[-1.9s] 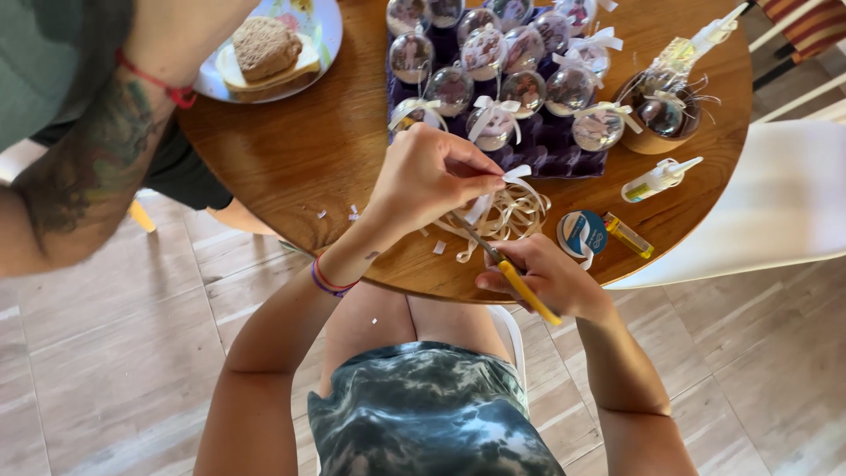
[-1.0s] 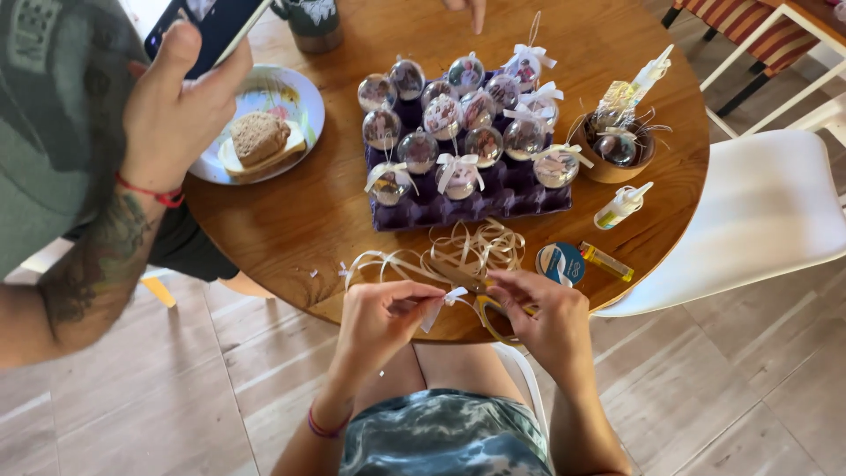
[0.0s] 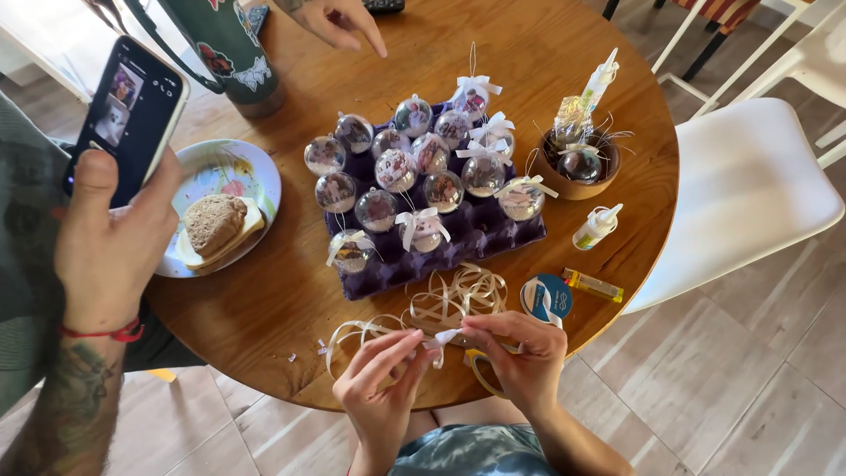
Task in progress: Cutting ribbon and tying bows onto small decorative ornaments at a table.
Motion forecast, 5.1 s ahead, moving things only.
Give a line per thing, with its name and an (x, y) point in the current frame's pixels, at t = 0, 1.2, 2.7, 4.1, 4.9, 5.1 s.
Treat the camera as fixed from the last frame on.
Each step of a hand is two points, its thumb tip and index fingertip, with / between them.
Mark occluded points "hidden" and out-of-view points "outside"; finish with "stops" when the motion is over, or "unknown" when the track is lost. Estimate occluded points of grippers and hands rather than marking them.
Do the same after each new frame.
white ribbon bow: (446, 338) (428, 363) (432, 355) (428, 354) (395, 377) (400, 363)
left hand: (435, 350)/(419, 335) (416, 364)/(413, 355) (415, 361)/(410, 349) (428, 356)/(423, 353) (388, 380)/(385, 375) (392, 368)/(391, 366)
right hand: (464, 330)/(467, 319) (435, 367)/(438, 357) (453, 340)/(457, 338) (430, 359)/(429, 352) (464, 228)/(436, 221) (442, 254)/(419, 243)

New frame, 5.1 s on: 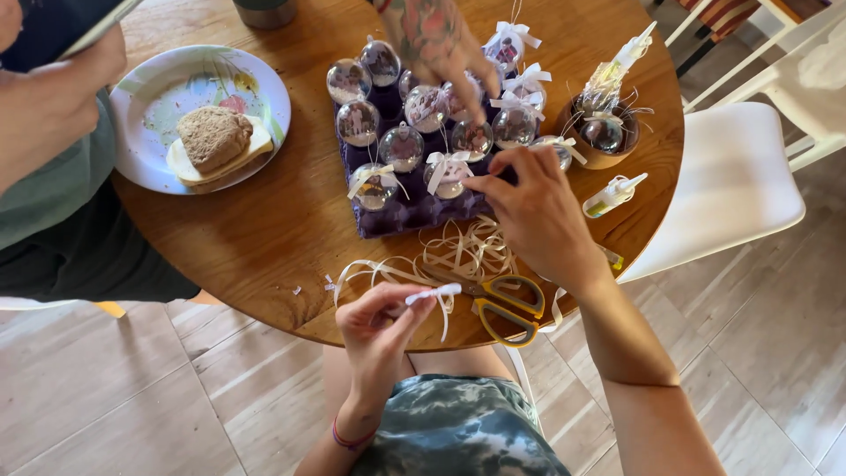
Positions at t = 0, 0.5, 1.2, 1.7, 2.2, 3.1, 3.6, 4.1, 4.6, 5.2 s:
white ribbon bow: (439, 294) (446, 292) (446, 289) (447, 295) (479, 280) (482, 374) (525, 443) (546, 442) outside outside
yellow lighter: (612, 258) (612, 258) (612, 258) (612, 258) (602, 250) (551, 353) (550, 399) (558, 418) (569, 448) (582, 464)
left hand: (431, 297)/(429, 296) (461, 293)/(458, 282) (439, 290)/(437, 279) (448, 300)/(444, 291) (477, 274)/(474, 267) (486, 369)/(479, 372) (512, 431)/(532, 448) (539, 431)/(543, 446) (571, 464)/outside outside
right hand: (488, 192)/(466, 178) (454, 297)/(459, 278) (448, 286)/(450, 277) (444, 306)/(448, 287) (591, 255)/(602, 228) (552, 381)/(511, 347) (569, 428)/(536, 374) (576, 449)/(535, 405) outside/(577, 425) outside/(586, 436)

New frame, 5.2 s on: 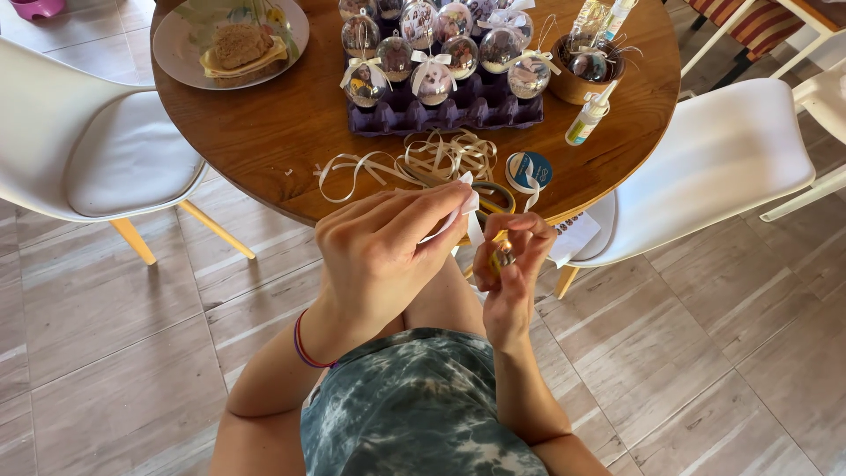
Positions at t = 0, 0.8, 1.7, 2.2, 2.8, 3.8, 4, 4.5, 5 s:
white ribbon bow: (469, 200) (478, 208) (476, 211) (471, 226) (441, 220) (423, 217) (413, 208) (432, 206) (425, 231)
yellow lighter: (500, 257) (487, 271) (494, 264) (532, 253) (511, 212) (498, 250) (496, 244) (514, 267) (491, 271)
left hand: (464, 194)/(464, 195) (466, 201)/(474, 204) (470, 206)/(472, 210) (474, 232)/(477, 222) (424, 223)/(427, 217) (414, 218)/(409, 209) (409, 209)/(405, 204) (424, 207)/(421, 202) (405, 234)/(395, 213)
right hand: (510, 263)/(506, 232) (489, 281)/(506, 250) (493, 269)/(506, 243) (538, 243)/(492, 198) (455, 201)/(458, 193) (446, 241)/(452, 238) (449, 237)/(452, 238) (461, 250)/(467, 225) (436, 268)/(447, 254)

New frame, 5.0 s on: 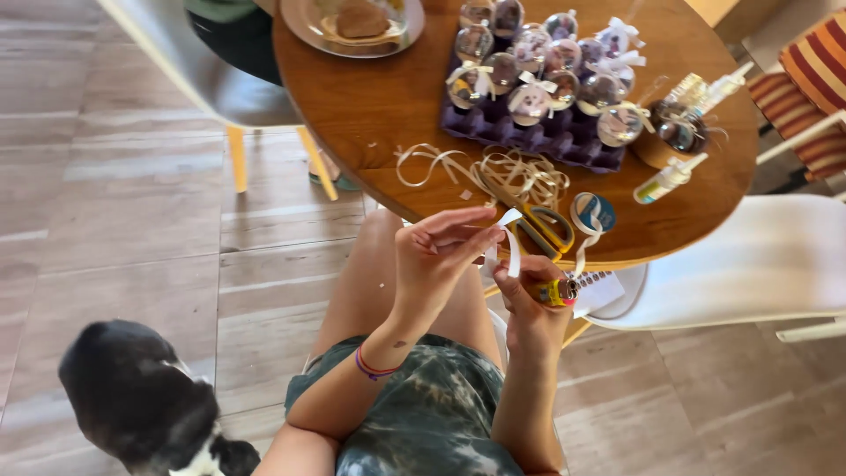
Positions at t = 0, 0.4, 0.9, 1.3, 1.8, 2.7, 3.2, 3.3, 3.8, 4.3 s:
white ribbon bow: (505, 234) (505, 245) (485, 214) (502, 231) (494, 227) (496, 235) (495, 233) (498, 235) stops
yellow lighter: (555, 291) (549, 284) (538, 286) (545, 290) (554, 298) (546, 301) (542, 302) stops
left hand: (500, 229)/(494, 208) (493, 253)/(491, 243) (490, 250)/(480, 214) (505, 257)/(500, 227) (498, 255)/(483, 225) (499, 257)/(488, 231) (499, 258)/(488, 228) (501, 259)/(489, 230) (509, 261)/(498, 229) (505, 259)/(496, 229)
right hand: (495, 273)/(509, 264) (499, 273)/(512, 266) (554, 301)/(510, 284) (488, 270)/(499, 273) (531, 300)/(520, 303) (554, 307)/(516, 308) (548, 315)/(513, 304) (536, 316)/(511, 319) (524, 311)/(561, 288) (530, 314)/(517, 289)

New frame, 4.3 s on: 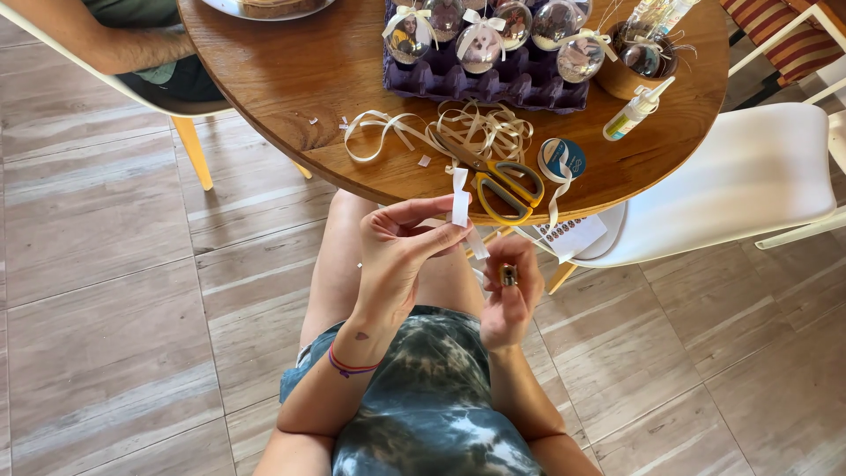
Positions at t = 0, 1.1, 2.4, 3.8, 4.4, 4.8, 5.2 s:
white ribbon bow: (460, 205) (465, 208) (456, 206) (447, 165) (448, 130) (480, 117) (459, 118)
yellow lighter: (509, 275) (499, 272) (512, 295) (618, 176) (590, 139) (601, 146) (601, 146)
left hand: (466, 231)/(454, 198) (474, 234)/(460, 201) (463, 231)/(451, 200) (444, 168)/(443, 138) (442, 105)/(445, 95) (475, 81)/(479, 72) (451, 78)/(444, 65)
right hand: (500, 285)/(484, 260) (489, 286)/(528, 265) (525, 273)/(552, 261) (599, 162)/(635, 140) (603, 146)/(603, 122) (487, 103)/(492, 86) (468, 90)/(471, 89)

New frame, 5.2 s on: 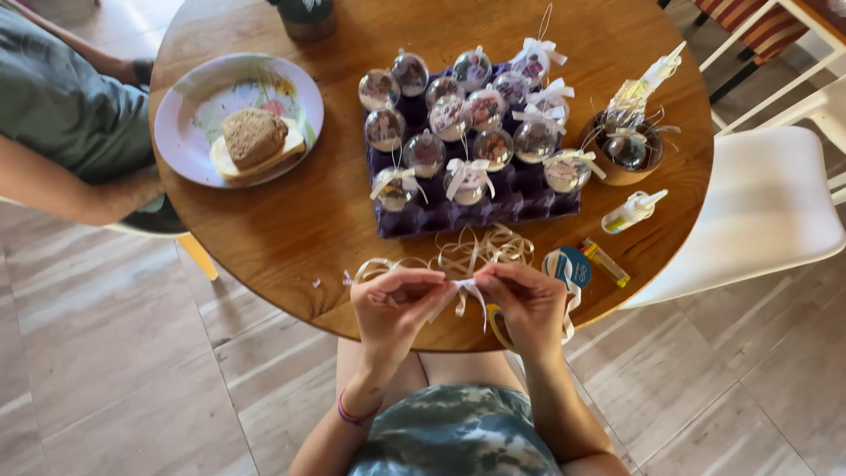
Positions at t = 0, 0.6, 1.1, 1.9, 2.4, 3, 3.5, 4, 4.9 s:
white ribbon bow: (465, 287) (463, 293) (455, 285) (442, 289) stops
clear ball ornament with cream bow: (394, 189) (394, 189) (394, 189) (394, 189) (394, 189) (418, 204) (450, 252) stops
left hand: (455, 286)/(445, 273) (453, 294)/(443, 278) (447, 273)/(436, 270) (366, 267)/(344, 248) (417, 212)/(373, 160) (430, 228)/(398, 181) (454, 281)/(438, 232) (453, 281)/(440, 230) (460, 280)/(442, 232)
right hand: (471, 274)/(474, 274) (473, 286)/(474, 283) (555, 297)/(554, 282) (587, 212)/(666, 157) (557, 267)/(608, 215) (487, 299)/(516, 250) (453, 277)/(487, 254) (459, 273)/(481, 251) (462, 274)/(488, 255)

